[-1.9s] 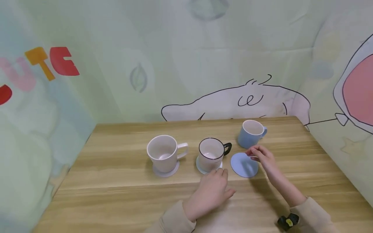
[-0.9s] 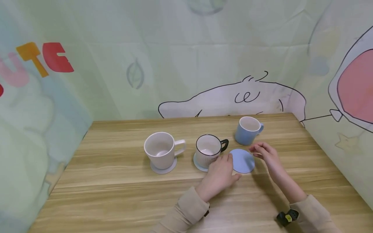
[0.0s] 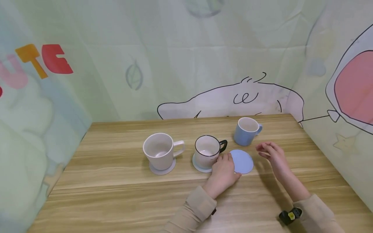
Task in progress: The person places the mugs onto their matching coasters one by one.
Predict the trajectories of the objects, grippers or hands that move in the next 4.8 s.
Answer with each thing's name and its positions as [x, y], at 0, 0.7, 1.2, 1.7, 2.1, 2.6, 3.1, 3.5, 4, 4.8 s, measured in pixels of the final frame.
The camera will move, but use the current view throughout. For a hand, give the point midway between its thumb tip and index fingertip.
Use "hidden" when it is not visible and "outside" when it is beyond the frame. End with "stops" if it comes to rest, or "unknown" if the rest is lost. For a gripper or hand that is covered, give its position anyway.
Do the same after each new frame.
right hand: [252, 143] [257, 134] [259, 130] [257, 126] [256, 124] [253, 122] [250, 123] stops

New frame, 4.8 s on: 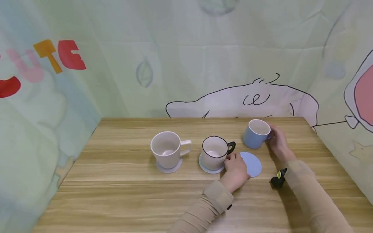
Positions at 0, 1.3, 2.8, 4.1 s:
blue mug: [256, 134] [258, 135] [258, 148] hidden
right hand: [259, 125] [264, 127] [265, 137] unknown

